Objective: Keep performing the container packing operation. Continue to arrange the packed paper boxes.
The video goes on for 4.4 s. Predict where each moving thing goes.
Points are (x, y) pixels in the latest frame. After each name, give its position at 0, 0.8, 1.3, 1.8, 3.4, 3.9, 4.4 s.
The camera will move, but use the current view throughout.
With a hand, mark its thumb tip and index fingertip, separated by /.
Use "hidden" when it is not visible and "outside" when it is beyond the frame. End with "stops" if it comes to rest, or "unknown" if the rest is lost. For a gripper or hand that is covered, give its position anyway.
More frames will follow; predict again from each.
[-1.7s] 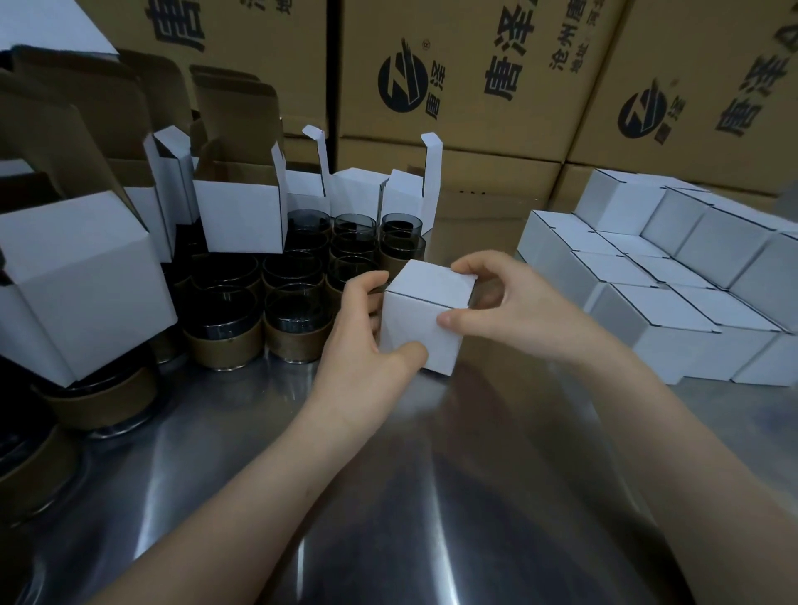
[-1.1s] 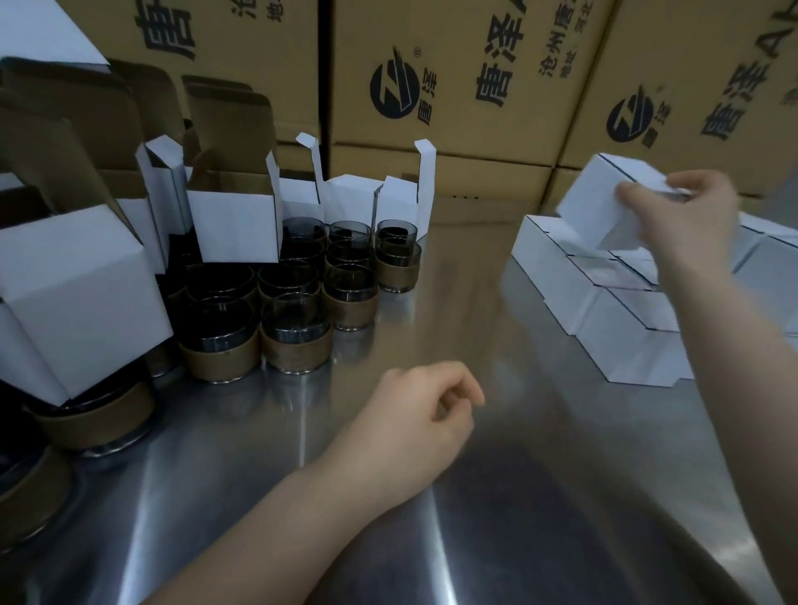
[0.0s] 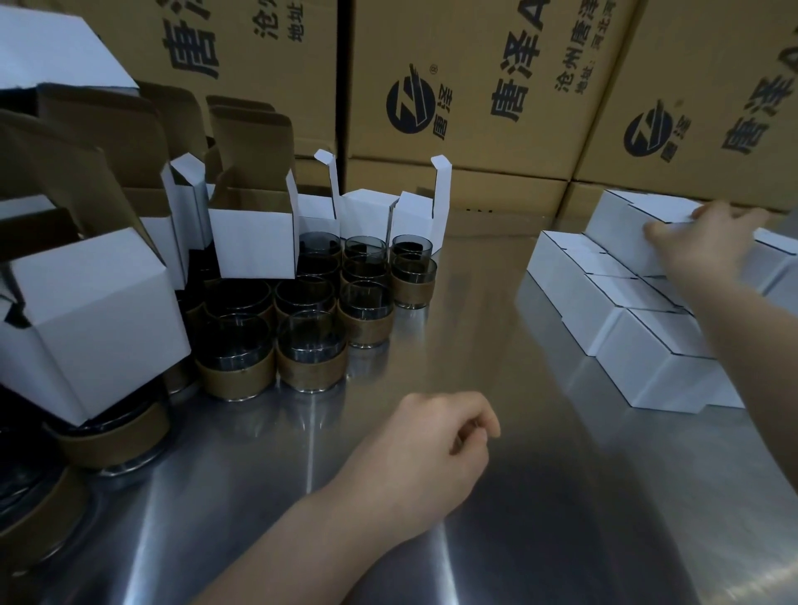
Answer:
small white paper box: (254, 226) (254, 226) (243, 227) (329, 209) (502, 392) (491, 382) (484, 379)
dark glass cup with brown sleeve: (365, 313) (365, 313) (365, 313) (365, 313) (365, 313) (388, 298) (406, 287)
right hand: (652, 226)/(695, 225) (314, 200)/(298, 181) (236, 195)/(255, 222) (363, 174)/(350, 175) (377, 313)/(364, 269) unknown

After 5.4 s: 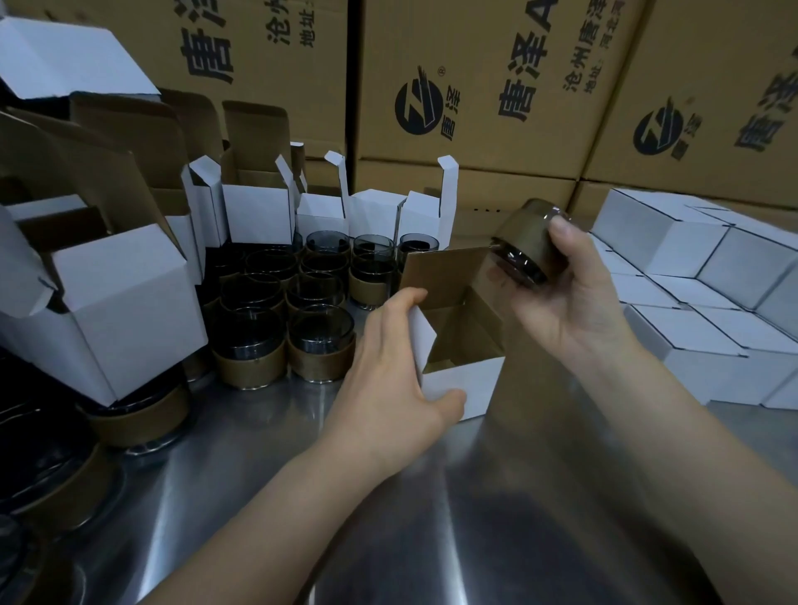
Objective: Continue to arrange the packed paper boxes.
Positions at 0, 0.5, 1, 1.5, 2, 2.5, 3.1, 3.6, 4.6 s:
dark glass cup with brown sleeve: (531, 243) (503, 245) (448, 276) (469, 271) (467, 285) (462, 299) (462, 308) (455, 320) (454, 320)
left hand: (465, 392)/(435, 290) (455, 393)/(420, 275) (453, 393)/(417, 275) (454, 393)/(424, 279) (455, 396)/(421, 287) (458, 395)/(421, 291) (456, 395)/(423, 286) stops
right hand: (536, 219)/(539, 218) (543, 250)/(481, 199) (459, 281)/(455, 219) (468, 279)/(472, 208) (466, 296)/(485, 226) (457, 321)/(467, 233) (453, 330)/(463, 240) (446, 346)/(456, 267) (446, 350)/(440, 277)

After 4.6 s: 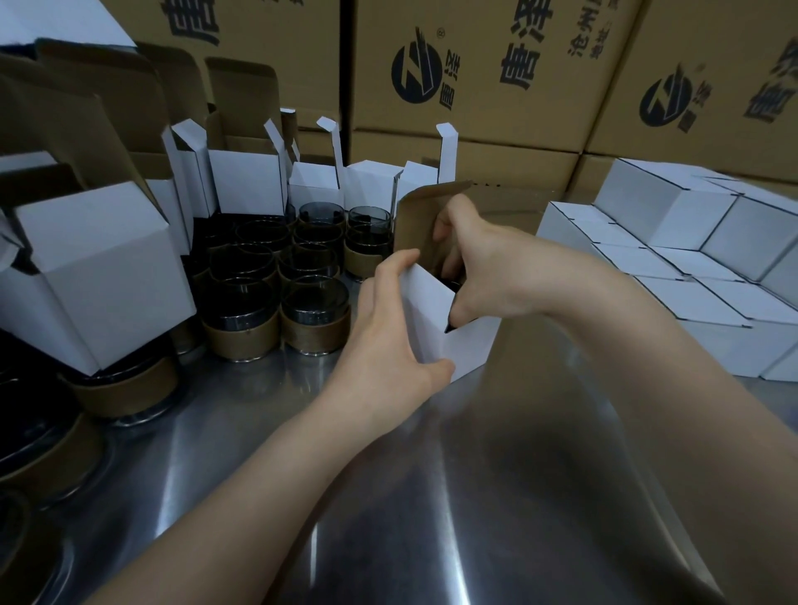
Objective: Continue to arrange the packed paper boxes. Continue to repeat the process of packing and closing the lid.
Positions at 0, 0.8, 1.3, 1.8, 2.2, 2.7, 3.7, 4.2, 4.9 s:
dark glass cup with brown sleeve: (451, 289) (458, 307) (458, 307) hidden hidden hidden hidden hidden hidden
left hand: (452, 362)/(421, 248) (448, 361)/(421, 242) (441, 359)/(427, 253) (430, 293)/(435, 257) (426, 306)/(388, 248) (446, 308)/(432, 282) (466, 335)/(434, 292) (461, 345)/(432, 293) (462, 318)/(437, 291)
right hand: (444, 321)/(437, 245) (475, 267)/(453, 236) (475, 257)/(469, 240) (451, 286)/(452, 252) (447, 296)/(447, 261) (467, 297)/(440, 277) (455, 303)/(436, 285) (467, 350)/(438, 289) (467, 326)/(443, 277)

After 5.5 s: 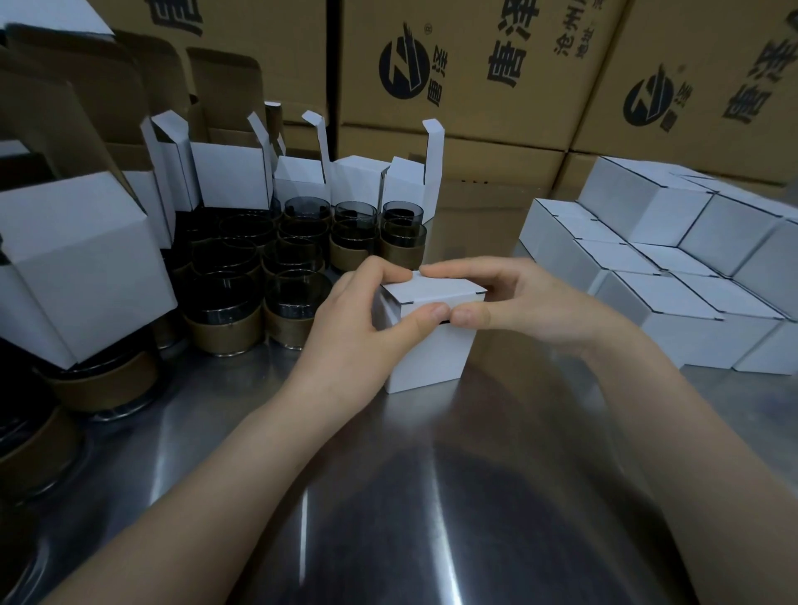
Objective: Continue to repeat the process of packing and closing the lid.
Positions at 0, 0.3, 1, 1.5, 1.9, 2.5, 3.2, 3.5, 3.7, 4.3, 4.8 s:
small white paper box: (428, 331) (429, 331) (428, 331) (427, 332) (426, 333) (427, 334) (422, 318) (419, 306) (423, 303) (640, 191) (702, 228)
left hand: (444, 304)/(419, 285) (445, 306)/(418, 286) (419, 292)/(414, 289) (421, 306)/(420, 286) (423, 309)/(425, 281) (422, 309)/(427, 281) (376, 262)/(395, 244) (377, 265)/(392, 255) (395, 285)/(401, 264) (469, 373)/(479, 374) (467, 376)/(480, 380)
right hand: (448, 317)/(423, 273) (452, 320)/(423, 277) (449, 291)/(422, 281) (447, 304)/(422, 287) (450, 306)/(424, 283) (447, 305)/(421, 283) (438, 289)/(430, 281) (417, 337)/(417, 262) (424, 318)/(432, 256) (631, 174)/(695, 146) (687, 216)/(739, 207)

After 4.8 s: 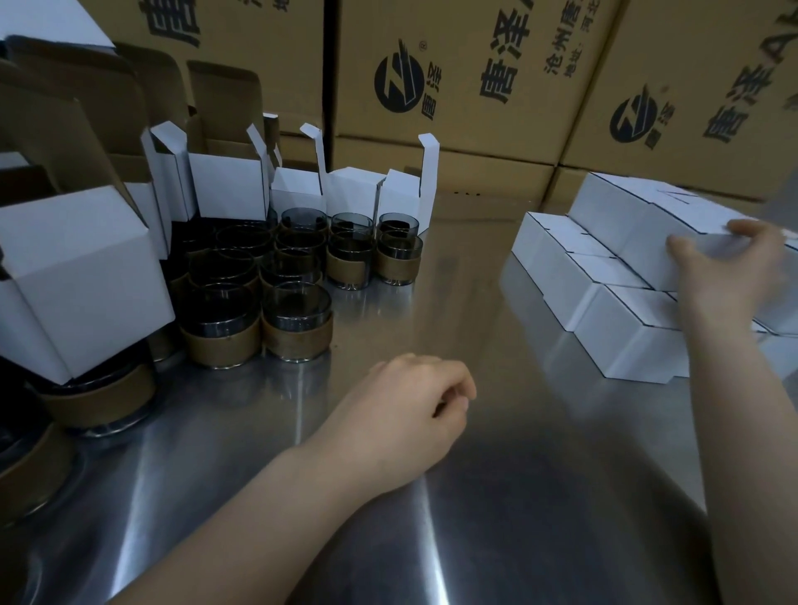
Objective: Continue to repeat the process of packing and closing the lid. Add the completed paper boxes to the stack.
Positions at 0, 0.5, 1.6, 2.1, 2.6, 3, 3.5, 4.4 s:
small white paper box: (405, 197) (405, 197) (405, 197) (405, 197) (402, 195) (406, 200) (452, 184) (437, 318)
left hand: (465, 389)/(478, 392) (464, 389)/(476, 393) (461, 393)/(478, 393) (455, 379)/(473, 387) (451, 372)/(466, 376) (449, 369)/(465, 371) (444, 367)/(466, 366) (451, 346)/(425, 245)
right hand: (674, 233)/(722, 225) (676, 234)/(721, 224) (539, 282)/(537, 266) (464, 246)/(463, 227) (396, 170)/(410, 160) (410, 167)/(437, 168) (488, 155)/(501, 141) (462, 234)/(442, 228)

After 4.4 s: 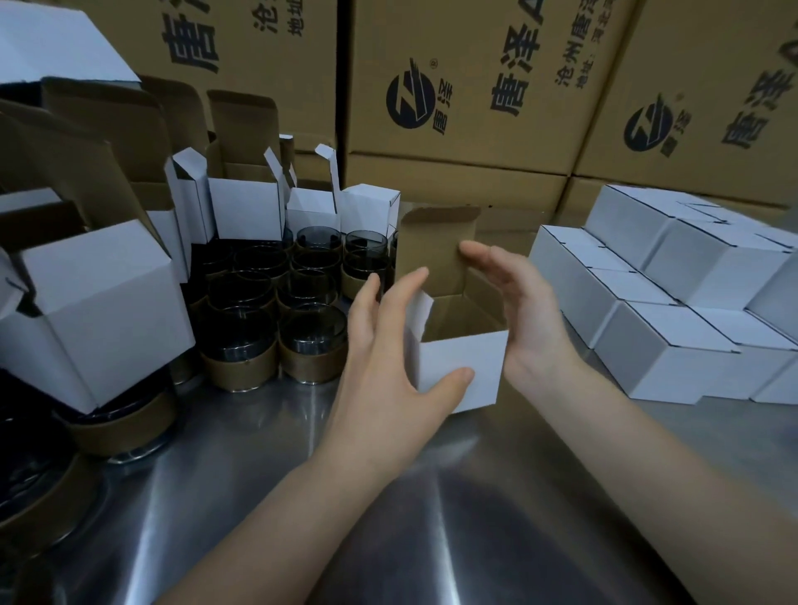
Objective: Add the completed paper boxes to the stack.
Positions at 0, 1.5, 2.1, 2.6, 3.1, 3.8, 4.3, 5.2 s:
small white paper box: (455, 343) hidden hidden (447, 361) (452, 357) (447, 357) (446, 357) (466, 362)
dark glass cup with brown sleeve: (313, 346) (313, 346) (311, 353) (316, 253) (436, 255) (449, 286) (443, 308) (450, 326)
right hand: (478, 255)/(458, 248) (371, 280)/(341, 275) (276, 333)/(307, 314) (304, 245)/(330, 186) (469, 243)/(485, 188) (451, 291)/(490, 238) (428, 320)/(462, 272) (450, 344)/(451, 291)

